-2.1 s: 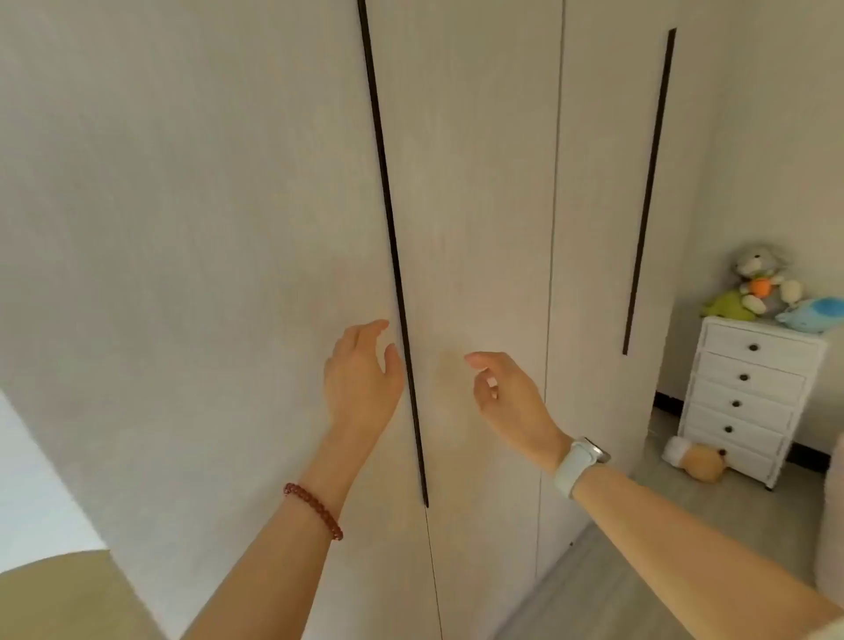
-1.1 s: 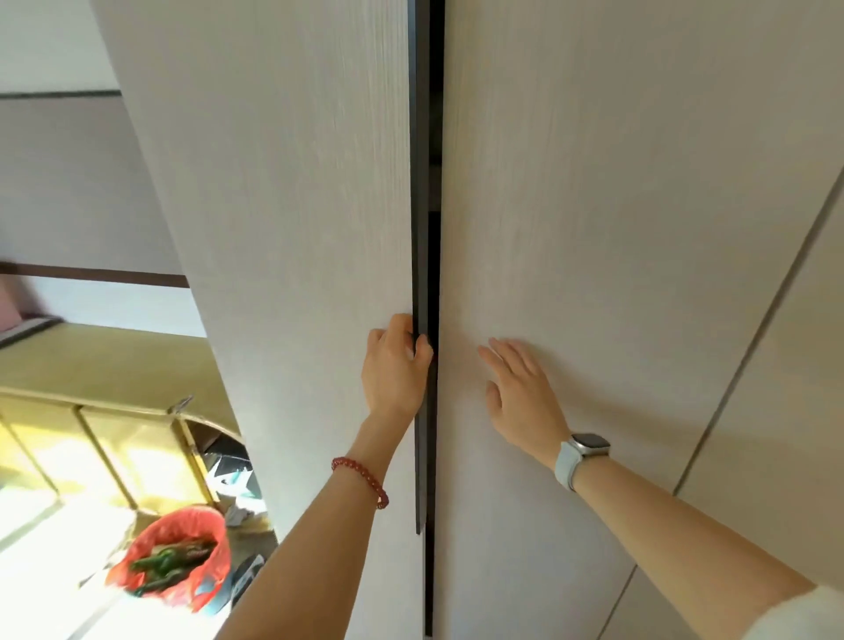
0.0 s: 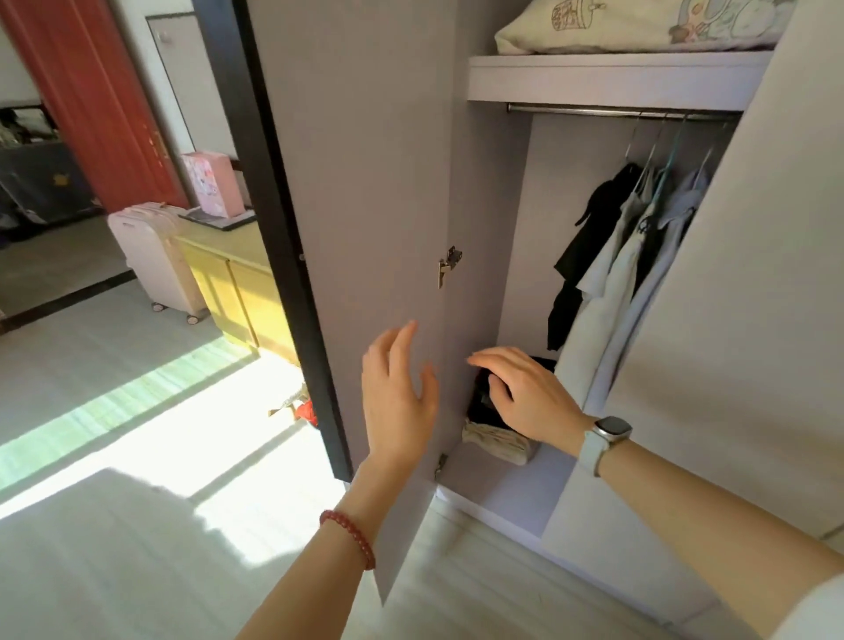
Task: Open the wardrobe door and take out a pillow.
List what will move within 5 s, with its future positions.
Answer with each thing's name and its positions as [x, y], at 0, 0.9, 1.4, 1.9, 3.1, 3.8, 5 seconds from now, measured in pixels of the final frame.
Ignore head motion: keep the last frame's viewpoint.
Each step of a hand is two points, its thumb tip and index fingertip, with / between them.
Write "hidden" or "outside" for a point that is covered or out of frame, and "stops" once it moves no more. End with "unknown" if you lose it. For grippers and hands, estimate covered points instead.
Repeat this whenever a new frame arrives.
plain wardrobe door without handle: [732, 369] outside outside outside outside stops
white cartoon-print pillow: [653, 26] [653, 26] [653, 26] [653, 26] outside outside [838, 570]
left hand: [426, 362]/[411, 323] [720, 230]/[724, 177] [758, 328]/[824, 260] outside [738, 34]/outside [713, 21]/outside outside
right hand: [494, 374]/[472, 355] [783, 290]/[785, 246] [809, 371]/outside outside outside outside outside

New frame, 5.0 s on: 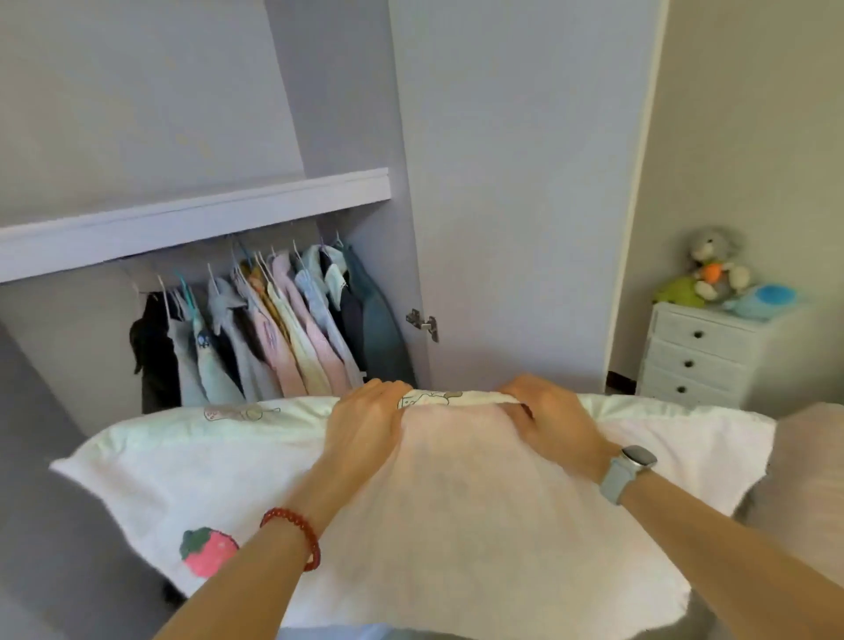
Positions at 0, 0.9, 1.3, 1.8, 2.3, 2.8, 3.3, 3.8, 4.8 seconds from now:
wardrobe door with long black handle: outside outside outside outside outside outside [84, 576] [135, 424] [116, 385]
plain wardrobe door without handle: [514, 198] [489, 309] [374, 343] [348, 315] stops
white cartoon-print pillow: [429, 495] [446, 567] outside outside outside outside outside [422, 545] [399, 515]
left hand: [401, 407]/[408, 399] [432, 494]/[443, 490] [363, 553]/[374, 561] [308, 620]/[324, 606] outside outside outside [319, 482]/[267, 457] [256, 414]/[259, 429]
right hand: [504, 400]/[492, 392] [531, 432]/[554, 379] [376, 462]/[346, 424] [371, 597]/[366, 575] outside outside outside [408, 520]/[395, 530] [389, 487]/[381, 494]

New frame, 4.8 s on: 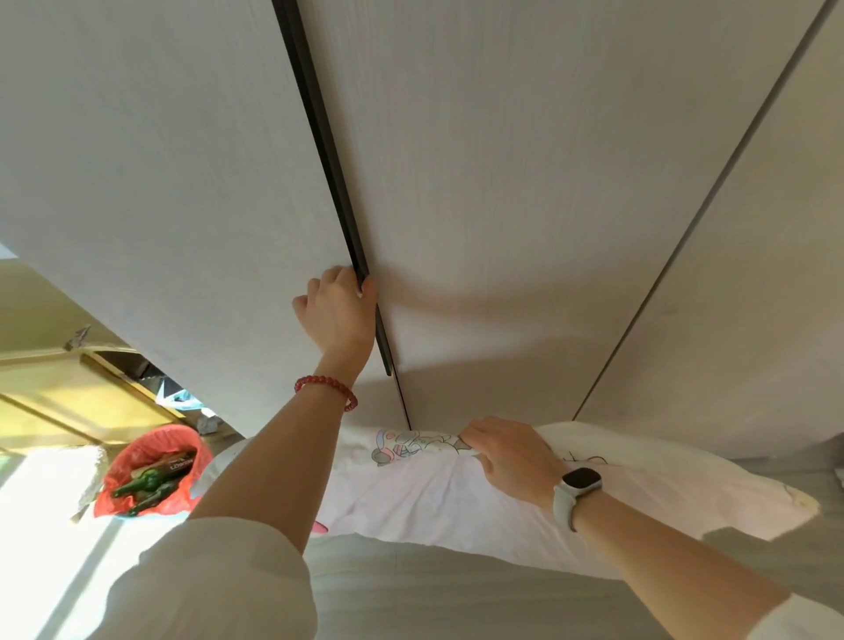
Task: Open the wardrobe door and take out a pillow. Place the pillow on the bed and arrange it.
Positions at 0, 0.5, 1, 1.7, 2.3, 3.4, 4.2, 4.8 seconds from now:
wardrobe door with long black handle: [191, 185] [186, 160] [180, 169] [198, 334] hidden hidden hidden hidden
white cartoon-print pillow: [475, 495] [481, 482] [482, 486] [250, 604] outside hidden hidden hidden
left hand: [357, 278]/[356, 299] [358, 277]/[358, 299] [366, 265]/[350, 282] [183, 592]/[191, 569] outside unknown
right hand: [482, 445]/[468, 446] [492, 432]/[475, 431] [487, 429]/[472, 432] [289, 556]/[256, 555] outside unknown

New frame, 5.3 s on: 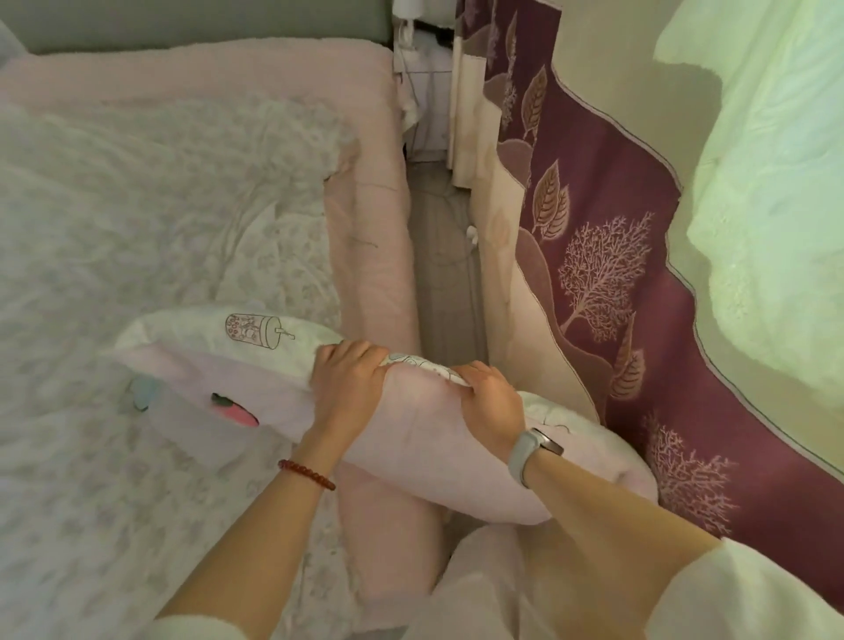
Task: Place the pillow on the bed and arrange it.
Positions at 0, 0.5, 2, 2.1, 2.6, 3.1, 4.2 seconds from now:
white cartoon-print pillow: [402, 420] [379, 194] outside outside outside [291, 43] [278, 36]
left hand: [379, 364]/[382, 369] [335, 115]/[334, 133] outside outside [261, 6]/[253, 7] [270, 48]/[259, 72] [284, 36]/[261, 50]
right hand: [466, 383]/[448, 371] [417, 136]/[402, 128] outside outside outside [290, 16]/[290, 13] [307, 14]/[313, 16]

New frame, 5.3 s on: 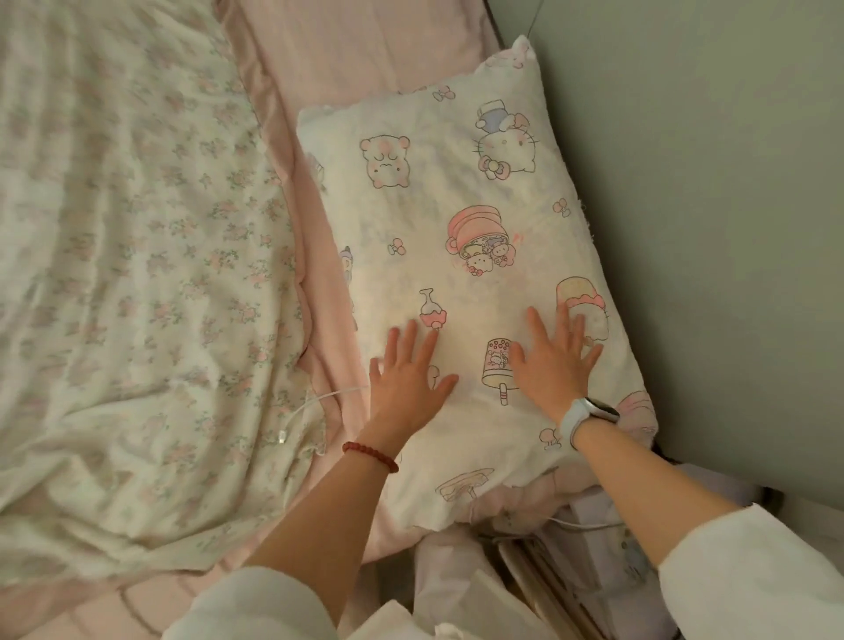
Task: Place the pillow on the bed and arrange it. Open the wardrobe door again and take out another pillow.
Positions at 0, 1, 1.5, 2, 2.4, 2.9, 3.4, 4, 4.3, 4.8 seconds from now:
white cartoon-print pillow: [468, 290] hidden hidden hidden hidden hidden hidden hidden hidden outside
left hand: [455, 370]/[431, 324] outside outside outside outside outside outside outside outside outside
right hand: [514, 342]/[529, 307] outside outside outside outside outside outside outside outside outside

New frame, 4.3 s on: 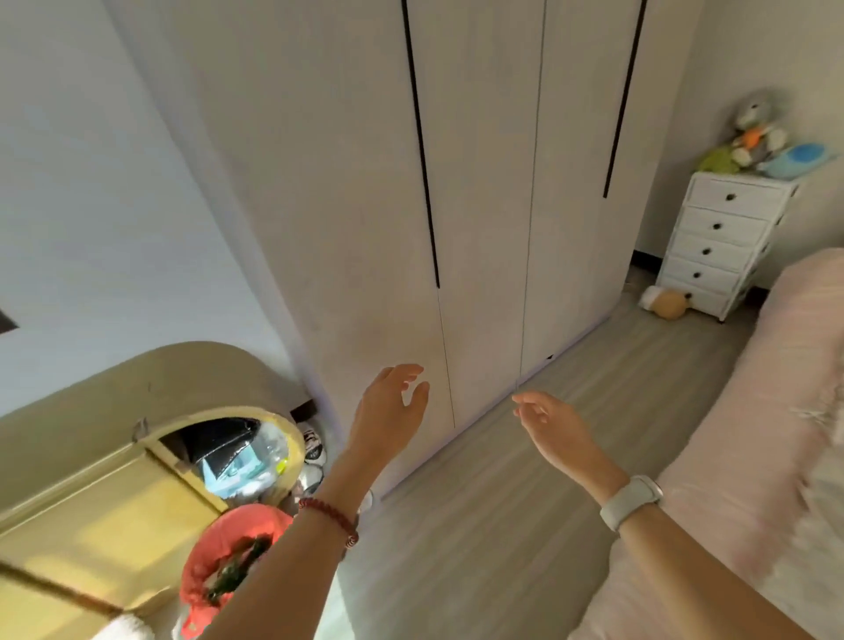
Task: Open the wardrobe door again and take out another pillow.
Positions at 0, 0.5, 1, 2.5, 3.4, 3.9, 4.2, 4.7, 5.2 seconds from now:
wardrobe door with long black handle: [574, 185] [574, 185] [574, 185] [576, 70] [646, 100] [652, 72] [652, 72] [652, 72] hidden
plain wardrobe door without handle: [637, 158] [637, 158] [637, 158] [637, 158] [637, 158] [637, 158] [637, 158] [672, 46] [738, 52]
left hand: [423, 381]/[422, 365] [534, 194]/[538, 190] [686, 100]/[691, 94] [649, 57]/[647, 54] [712, 85]/[714, 65] [653, 116]/[643, 104] [628, 72]/[622, 59] [641, 75]/[637, 54] [734, 63]/[743, 38]
right hand: [519, 409]/[506, 402] [601, 248]/[595, 244] [741, 141]/[735, 140] [651, 81]/[645, 67] [686, 127]/[681, 109] [656, 102]/[648, 96] [657, 76]/[650, 68] [671, 89]/[664, 78] [753, 77]/[745, 63]

